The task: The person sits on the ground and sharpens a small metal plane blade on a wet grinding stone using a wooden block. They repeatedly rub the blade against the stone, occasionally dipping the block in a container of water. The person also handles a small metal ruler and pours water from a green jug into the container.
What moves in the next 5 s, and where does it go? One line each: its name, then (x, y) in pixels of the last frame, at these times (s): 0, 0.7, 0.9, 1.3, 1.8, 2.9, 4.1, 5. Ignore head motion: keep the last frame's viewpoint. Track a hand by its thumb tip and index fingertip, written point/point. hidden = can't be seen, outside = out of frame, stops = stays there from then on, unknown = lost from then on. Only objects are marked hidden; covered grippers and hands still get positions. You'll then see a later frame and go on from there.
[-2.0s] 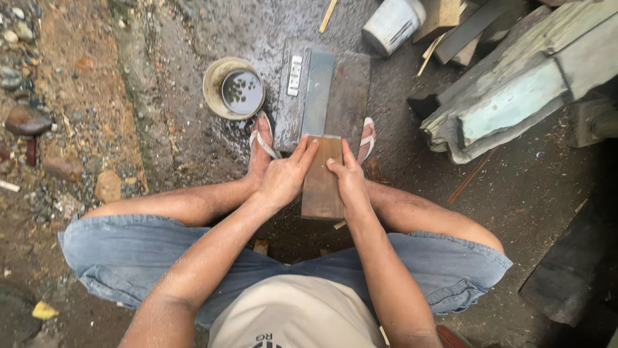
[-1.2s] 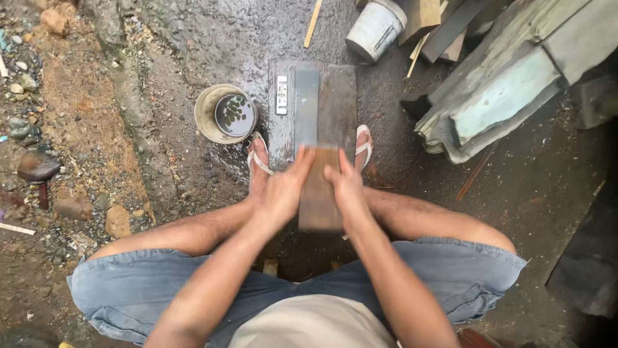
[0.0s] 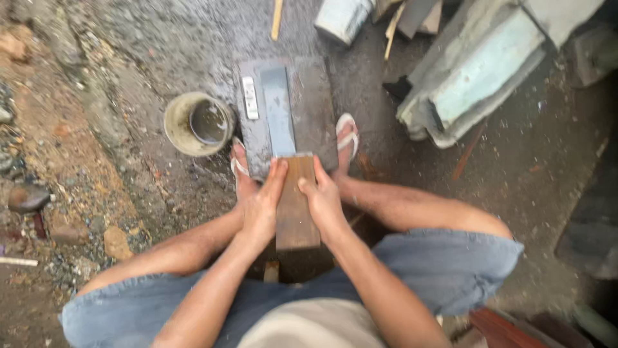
brown wooden block: (296, 203) (297, 193) (289, 158) (288, 151) (295, 180) (293, 180) (288, 204) (285, 167)
small slotted metal plane blade: (294, 155) (293, 145) (286, 114) (286, 109) (294, 134) (287, 133) (282, 156) (285, 137)
left hand: (289, 170)/(277, 141) (279, 161)/(277, 135) (274, 166)/(272, 141) (274, 164)/(270, 137) (280, 155)/(261, 128) (282, 161)/(255, 131) (265, 166)/(267, 141) (270, 161)/(244, 137)
right hand: (295, 162)/(305, 136) (299, 166)/(313, 143) (294, 157)/(300, 134) (294, 155)/(296, 136) (299, 157)/(311, 131) (295, 161)/(308, 136) (285, 165)/(295, 136) (288, 157)/(287, 141)

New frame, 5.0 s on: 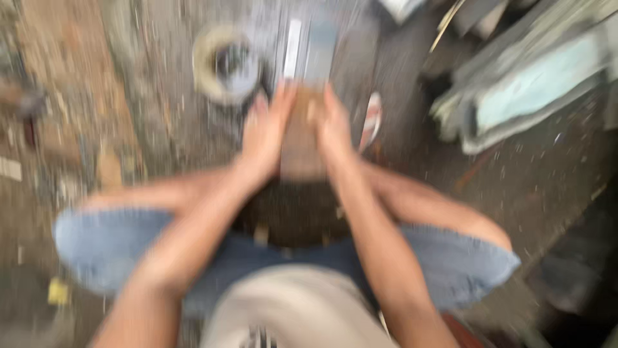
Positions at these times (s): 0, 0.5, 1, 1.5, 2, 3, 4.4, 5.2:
brown wooden block: (304, 133) (322, 149) (328, 173) (319, 170) (321, 151) (348, 152) (544, 68) (550, 88)
small slotted metal plane blade: (316, 101) (322, 89) (325, 118) (315, 116) (317, 99) (357, 144) (313, 164) (332, 201)
left hand: (291, 124)/(271, 91) (289, 131)/(305, 97) (238, 50)/(241, 57) (265, 54)/(278, 70) (287, 98)/(291, 87) (349, 158)/(342, 148) (306, 157)/(313, 171) (315, 194)/(318, 195)
right hand: (312, 123)/(313, 107) (329, 129)/(347, 92) (332, 156)/(348, 123) (323, 150)/(338, 121) (326, 132)/(336, 105) (345, 156)/(356, 119) (563, 61)/(573, 56) (343, 217)/(334, 200)

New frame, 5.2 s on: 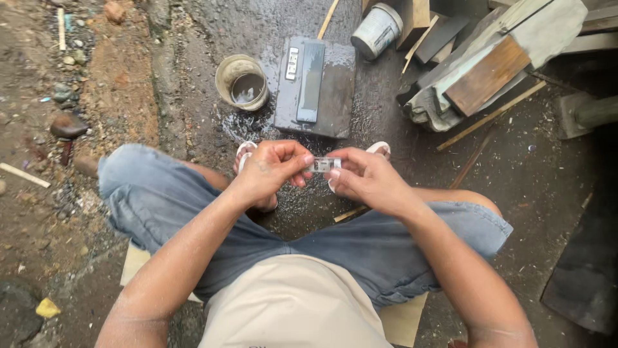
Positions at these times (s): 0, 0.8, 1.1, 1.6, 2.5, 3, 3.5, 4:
small slotted metal plane blade: (324, 164) (316, 177) (320, 181) (317, 180) (318, 122) (321, 128) (321, 135) (321, 116)
left hand: (310, 158)/(312, 163) (298, 162)/(309, 156) (305, 169)/(311, 161) (307, 177)/(311, 160) (294, 125)/(296, 115) (304, 126)/(303, 117) stops
right hand: (333, 173)/(326, 165) (328, 196)/(326, 177) (330, 196)/(329, 176) (328, 198)/(329, 179) (313, 129)/(321, 108) (317, 133)/(321, 114) (318, 145)/(324, 125) (317, 126)/(323, 106)

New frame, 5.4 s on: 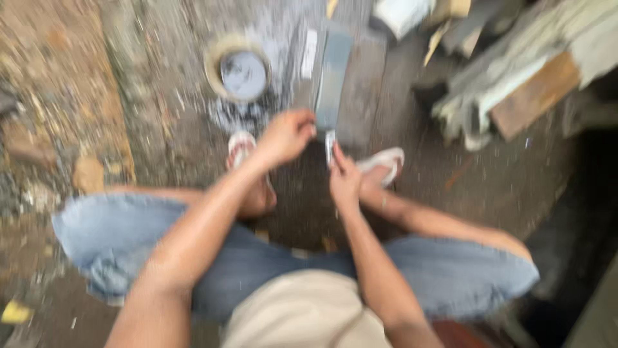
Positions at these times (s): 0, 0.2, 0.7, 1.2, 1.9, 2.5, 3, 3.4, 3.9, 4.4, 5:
small slotted metal plane blade: (330, 148) (334, 171) (346, 184) (349, 175) (333, 178) (339, 165) (354, 143) (345, 183) hidden hidden (332, 133)
left hand: (314, 129)/(315, 117) (314, 134)/(320, 119) (334, 172)/(332, 172) (335, 165)/(329, 175) (333, 156)/(330, 157) (316, 127)/(306, 135) (291, 111)/(285, 119) (247, 67)/(242, 68) (283, 68)/(286, 86) (292, 112)/(299, 102) (300, 148)/(314, 125)
right hand: (329, 157)/(333, 132) (345, 178)/(340, 161) (363, 193)/(352, 190) (361, 177)/(352, 168) (334, 176)/(328, 167) (348, 160)/(337, 152) (354, 147)/(354, 134) (349, 185)/(344, 178) (344, 182)/(340, 174) (346, 138)/(346, 125) (332, 143)/(323, 124)

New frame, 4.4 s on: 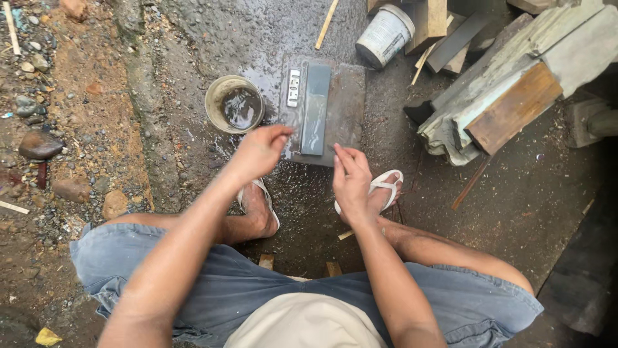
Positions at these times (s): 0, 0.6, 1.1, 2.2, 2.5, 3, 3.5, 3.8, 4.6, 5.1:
small slotted metal plane blade: hidden (325, 156) (316, 154) (304, 152) (294, 151) (292, 150) (302, 150) (315, 153) (313, 155) (308, 153)
left hand: (283, 140)/(291, 130) (296, 172)/(308, 150) (305, 169)/(304, 148) (292, 165)/(302, 147) (286, 165)/(293, 151) (287, 166)/(292, 154) (289, 166)/(299, 148) (296, 176)/(310, 152) (300, 183)/(315, 155) (296, 181)/(310, 153)
right hand: (338, 160)/(337, 148) (326, 166)/(315, 149) (323, 166)/(311, 149) (324, 167)/(316, 152) (313, 168)/(305, 153) (312, 168)/(305, 151) (322, 165)/(313, 150) (324, 164)/(322, 153) stops

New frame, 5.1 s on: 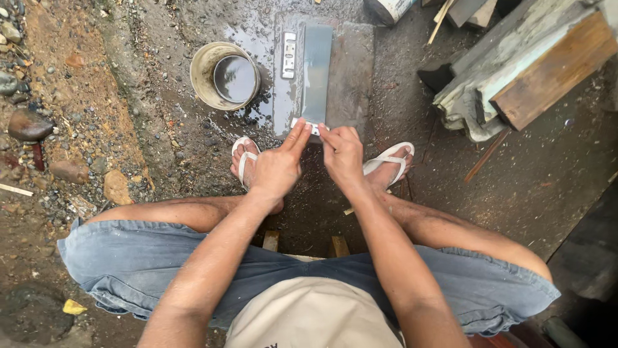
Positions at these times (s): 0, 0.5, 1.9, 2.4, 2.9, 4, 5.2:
small slotted metal plane blade: (309, 127) (336, 130) (317, 123) (313, 123) (322, 126) (300, 124) (364, 114)
left hand: (297, 158)/(312, 127) (299, 154)/(304, 124) (310, 120)/(290, 126) (315, 122)/(293, 123) (314, 122)/(284, 106) (296, 120)/(264, 111) (326, 126)/(292, 110)
right hand: (330, 140)/(325, 131) (352, 137)/(352, 127) (334, 123)/(333, 116) (329, 135)/(320, 122) (328, 131)/(320, 119) (310, 132)/(304, 121) (367, 133)/(367, 123)

